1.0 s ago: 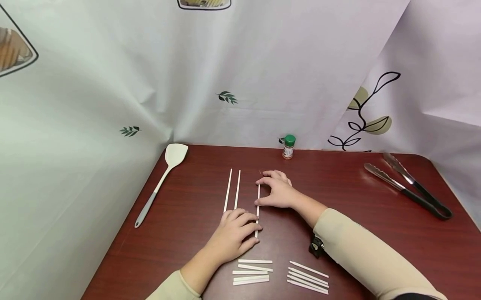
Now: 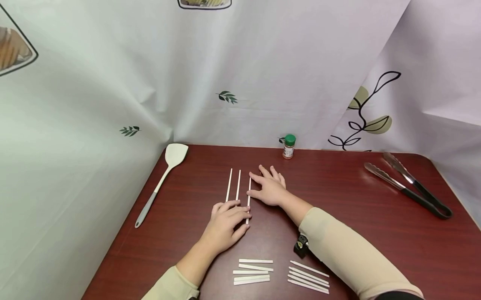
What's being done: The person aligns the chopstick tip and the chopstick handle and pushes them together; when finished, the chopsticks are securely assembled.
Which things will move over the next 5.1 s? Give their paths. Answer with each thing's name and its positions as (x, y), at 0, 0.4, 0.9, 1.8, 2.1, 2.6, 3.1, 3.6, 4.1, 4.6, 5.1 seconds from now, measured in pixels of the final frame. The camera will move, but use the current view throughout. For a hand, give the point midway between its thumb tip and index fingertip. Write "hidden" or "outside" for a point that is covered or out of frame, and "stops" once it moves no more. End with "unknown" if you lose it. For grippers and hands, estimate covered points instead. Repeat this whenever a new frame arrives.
white chopstick handle: (256, 261) (256, 261) (256, 261) (256, 261) (256, 261) (258, 262) (259, 266) (262, 265) (265, 255) (269, 257) (268, 258)
white chopstick tip: (310, 268) (310, 268) (310, 268) (310, 268) (310, 268) (311, 271) (308, 273) (310, 274) (316, 256) (310, 260) (307, 265)
left hand: (246, 223) (246, 222) (246, 220) (261, 253) (266, 266) (265, 274) (267, 276) (268, 277) (274, 264) (278, 264) (280, 266)
right hand: (245, 183) (245, 182) (252, 180) (291, 240) (292, 259) (291, 277) (290, 279) (291, 280) (294, 256) (290, 263) (287, 270)

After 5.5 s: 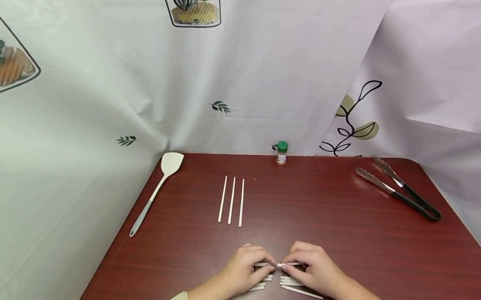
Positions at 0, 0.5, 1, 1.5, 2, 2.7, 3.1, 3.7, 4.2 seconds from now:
white chopstick handle: (264, 264) (263, 264) (264, 266) (264, 266) (264, 269) (267, 252) (279, 248) (277, 242) (271, 244)
white chopstick tip: (298, 263) (297, 265) (297, 265) (297, 263) (296, 268) (296, 236) (295, 222) (284, 212) (272, 213)
left hand: (273, 271) (273, 272) (275, 275) (275, 274) (275, 278) (270, 255) (274, 263) (275, 257) (270, 258)
right hand: (281, 272) (280, 273) (280, 274) (280, 272) (278, 278) (297, 236) (298, 216) (282, 209) (269, 210)

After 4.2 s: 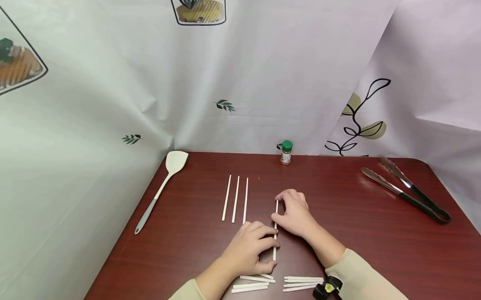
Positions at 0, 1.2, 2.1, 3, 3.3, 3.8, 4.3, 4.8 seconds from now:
white chopstick handle: (275, 244) (261, 223) (257, 219) (255, 216) stops
white chopstick tip: (277, 213) (261, 199) (256, 195) (256, 192) stops
left hand: (274, 258) (264, 242) (256, 233) (253, 229) (252, 229) (254, 229) (255, 240) (266, 265)
right hand: (273, 210) (257, 211) (254, 213) (253, 214) (253, 214) (256, 213) (272, 223) (287, 248)

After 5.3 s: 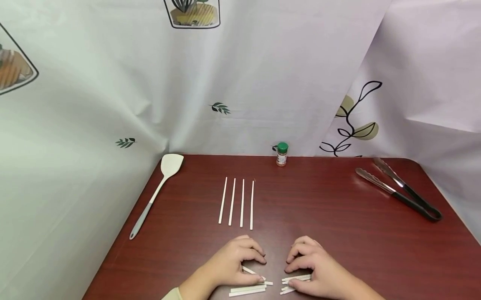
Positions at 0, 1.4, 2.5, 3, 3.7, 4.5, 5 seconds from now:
white chopstick handle: (251, 272) (254, 275) (257, 262) (263, 264) stops
white chopstick tip: (299, 277) (296, 286) (298, 270) (298, 268) stops
left hand: (262, 277) (261, 285) (265, 268) (271, 272) stops
right hand: (284, 284) (287, 297) (281, 277) (280, 275) stops

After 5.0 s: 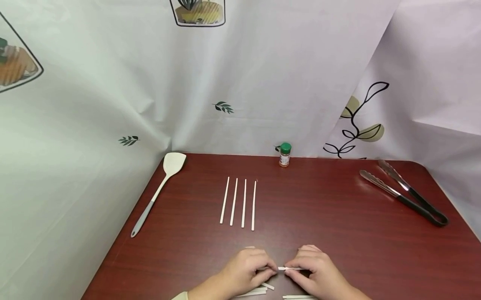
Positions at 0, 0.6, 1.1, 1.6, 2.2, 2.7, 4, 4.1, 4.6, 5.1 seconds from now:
white chopstick handle: (265, 268) (266, 270) (266, 267) (270, 270) (283, 253) (279, 238) (274, 226) (273, 225) (269, 222) (268, 219)
white chopstick tip: (298, 268) (300, 271) (300, 267) (304, 240) (291, 221) (283, 208) (270, 200) (271, 199) (268, 196) (266, 195)
left hand: (275, 276) (277, 278) (277, 273) (278, 276) (282, 265) (277, 248) (272, 240) (271, 240) (268, 236) (266, 234)
right hand: (283, 275) (283, 277) (285, 273) (306, 234) (290, 216) (278, 204) (269, 205) (268, 206) (266, 208) (264, 207)

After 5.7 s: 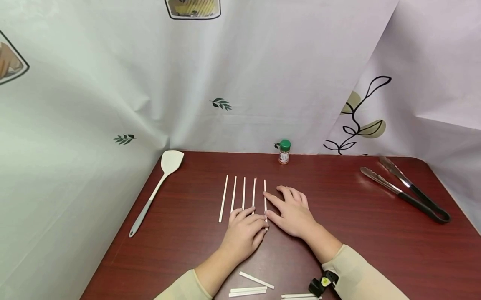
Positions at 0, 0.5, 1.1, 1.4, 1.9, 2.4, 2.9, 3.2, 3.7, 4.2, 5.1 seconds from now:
white chopstick handle: (257, 280) (257, 280) (257, 280) (257, 280) (257, 280) (258, 281) (259, 280) (260, 281) (260, 270) (264, 260) (266, 263)
white chopstick tip: (300, 295) (300, 295) (300, 295) (300, 295) (300, 295) (300, 295) (302, 294) (302, 294) (303, 271) (300, 269) (299, 267)
left hand: (265, 231) (265, 228) (263, 236) (260, 247) (268, 284) (267, 296) (266, 293) (267, 292) (270, 276) (272, 268) (273, 270)
right hand: (263, 204) (264, 199) (277, 209) (285, 231) (291, 290) outside outside outside (289, 276) (283, 271) (283, 271)

